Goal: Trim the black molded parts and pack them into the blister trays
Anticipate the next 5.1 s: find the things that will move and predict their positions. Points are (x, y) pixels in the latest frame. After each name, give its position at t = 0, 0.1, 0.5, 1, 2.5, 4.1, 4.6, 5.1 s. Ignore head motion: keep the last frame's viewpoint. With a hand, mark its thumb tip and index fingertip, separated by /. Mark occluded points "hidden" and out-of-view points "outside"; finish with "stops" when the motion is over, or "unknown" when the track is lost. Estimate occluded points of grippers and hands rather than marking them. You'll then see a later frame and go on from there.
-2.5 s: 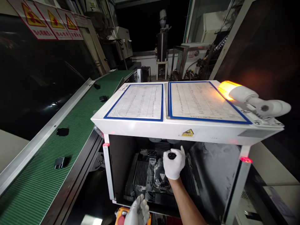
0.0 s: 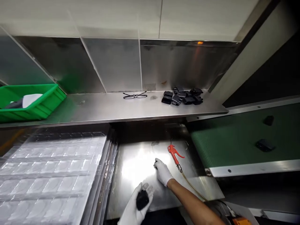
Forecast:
black molded connector part: (142, 199) (142, 196) (149, 189) (165, 193) (157, 195) hidden hidden hidden
black molded connector part: (265, 146) (265, 146) (265, 146) (265, 146) (265, 146) hidden hidden outside
white trimming knife: hidden hidden hidden (177, 190) (155, 204) hidden hidden hidden
left hand: (143, 189)/(143, 184) (141, 187)/(141, 181) (148, 172)/(154, 181) (165, 174)/(170, 178) (157, 175)/(165, 181) unknown

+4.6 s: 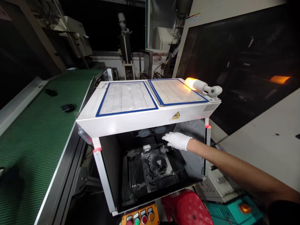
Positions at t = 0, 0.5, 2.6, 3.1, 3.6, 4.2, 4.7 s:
right hand: (169, 144)/(164, 140) (167, 145)/(164, 142) outside outside unknown

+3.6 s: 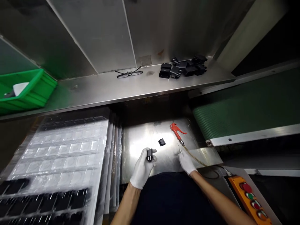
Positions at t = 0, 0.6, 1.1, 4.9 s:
black molded connector part: (150, 154) (200, 161) (186, 160) (144, 170)
white trimming knife: (180, 151) (202, 158) (205, 171) (153, 179)
left hand: (147, 149)/(151, 151) (206, 170)/(193, 163) (191, 162)/(184, 154) (130, 160)/(148, 163)
right hand: (178, 151)/(177, 153) (199, 163)/(197, 164) (214, 164)/(216, 192) (159, 185)/(164, 195)

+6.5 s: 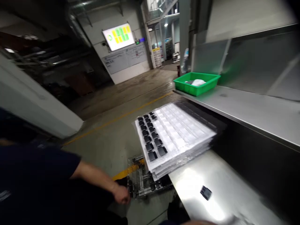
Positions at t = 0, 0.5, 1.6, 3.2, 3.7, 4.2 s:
black molded connector part: outside outside outside (228, 209) (233, 206) (238, 203)
left hand: (156, 181)/(155, 181) outside outside outside unknown

